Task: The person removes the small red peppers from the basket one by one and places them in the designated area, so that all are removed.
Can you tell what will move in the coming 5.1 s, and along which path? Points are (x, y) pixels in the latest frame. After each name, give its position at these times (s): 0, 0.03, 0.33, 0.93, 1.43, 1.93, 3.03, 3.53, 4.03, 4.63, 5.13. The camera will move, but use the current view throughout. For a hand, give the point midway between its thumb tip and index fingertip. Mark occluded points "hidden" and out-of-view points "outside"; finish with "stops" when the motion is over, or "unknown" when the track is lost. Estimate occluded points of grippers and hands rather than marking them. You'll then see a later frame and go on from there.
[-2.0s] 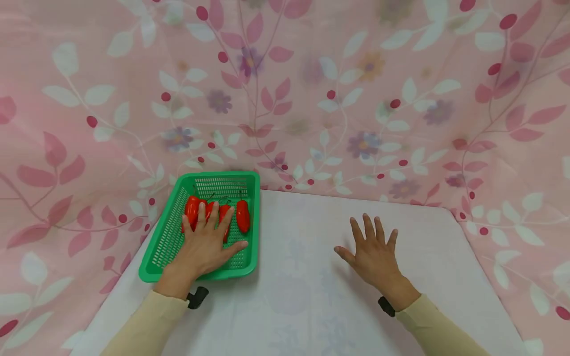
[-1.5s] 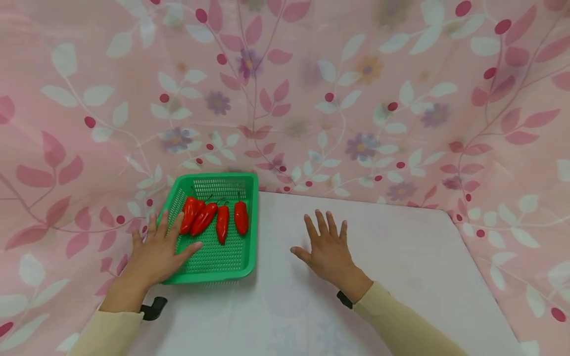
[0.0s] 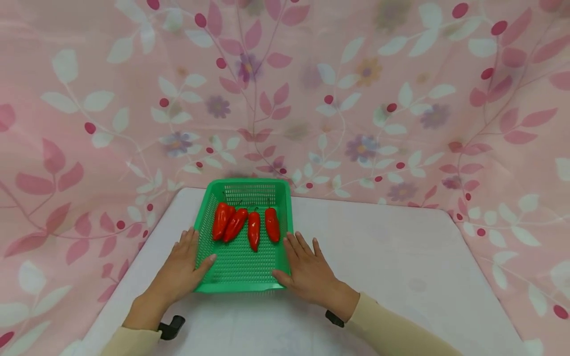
green plastic basket: (243, 236) (246, 236) (269, 239) (294, 245) stops
small red pepper: (220, 222) (223, 221) (244, 223) (267, 226) (267, 225) (267, 225) (267, 225) (266, 227) (269, 224) (286, 208) (303, 203)
small red pepper: (254, 230) (256, 230) (277, 233) (300, 238) stops
small red pepper: (235, 225) (238, 225) (259, 227) (283, 230) stops
left hand: (203, 245) (205, 245) (229, 246) (253, 250) (254, 235) stops
right hand: (277, 257) (280, 257) (304, 263) (332, 271) (332, 271) (310, 225) (269, 208) (263, 215) (266, 211) (284, 197) (301, 191)

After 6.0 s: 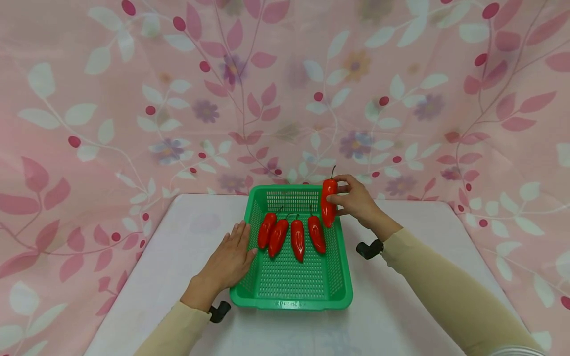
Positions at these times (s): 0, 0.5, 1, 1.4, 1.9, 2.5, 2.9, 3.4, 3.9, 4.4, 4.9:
small red pepper: (329, 203) (343, 203) (354, 210) (357, 218) (355, 227) stops
right hand: (328, 188) (342, 188) (353, 196) (356, 207) (355, 216) (354, 219) (353, 219) (354, 219) (353, 220) (356, 221) (356, 210)

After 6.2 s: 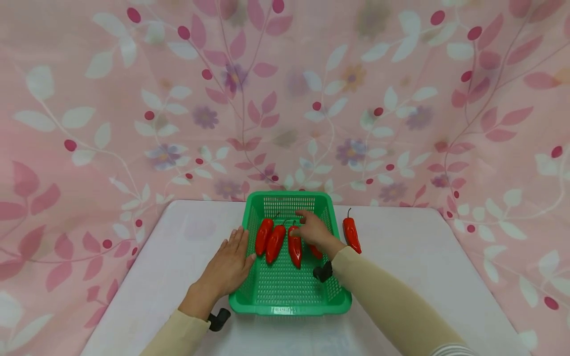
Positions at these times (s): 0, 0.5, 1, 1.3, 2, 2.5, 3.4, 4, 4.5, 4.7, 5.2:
small red pepper: (295, 246) (294, 246) (287, 240) (287, 230) (304, 216) (324, 214) (357, 213) (369, 221) (370, 225) (370, 227) (369, 232)
right hand: (291, 222) (288, 231) (284, 229) (285, 217) (302, 204) (323, 201) (356, 200) (369, 209) (370, 214) (369, 216) (368, 221)

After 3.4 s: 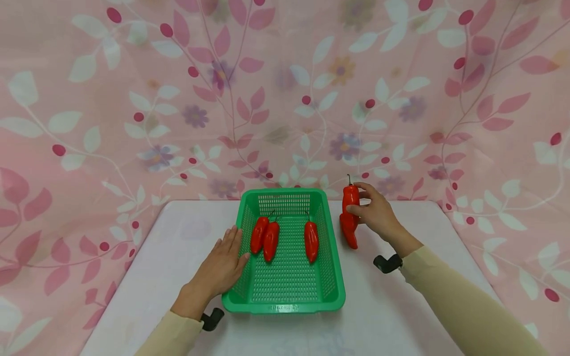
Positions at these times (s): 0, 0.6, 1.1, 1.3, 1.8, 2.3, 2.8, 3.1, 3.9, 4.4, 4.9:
small red pepper: (350, 209) (363, 216) (364, 219) (365, 222) (364, 226) (363, 229) (361, 230) stops
right hand: (349, 195) (363, 204) (365, 209) (365, 211) (364, 216) (362, 218) stops

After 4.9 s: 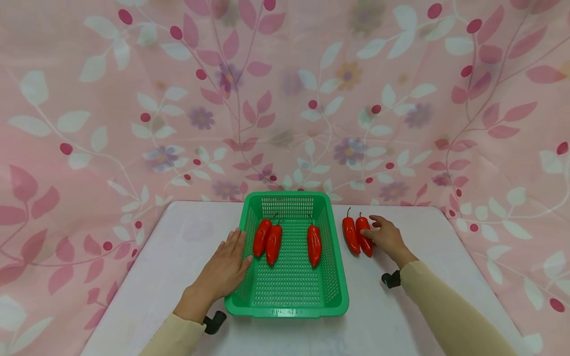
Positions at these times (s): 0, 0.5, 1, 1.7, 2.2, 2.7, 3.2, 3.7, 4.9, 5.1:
small red pepper: (273, 244) (273, 244) (273, 244) (273, 244) (273, 244) (272, 245) (272, 238) (276, 226) (300, 215) (305, 215)
right hand: (365, 225) (359, 212) (326, 197) (277, 219) (272, 229) (270, 233) (270, 225) (274, 214) (299, 203) (304, 202)

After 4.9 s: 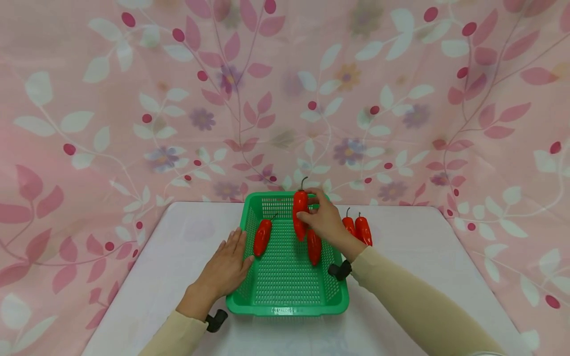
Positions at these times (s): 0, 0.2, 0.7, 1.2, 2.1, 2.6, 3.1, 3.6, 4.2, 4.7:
small red pepper: (300, 215) (306, 214) (320, 212) (338, 208) (367, 211) (375, 218) (379, 224) (382, 229) (381, 235) (378, 236)
right hand: (299, 202) (304, 201) (319, 199) (338, 195) (367, 201) (375, 207) (379, 213) (383, 220) (381, 226) (378, 229)

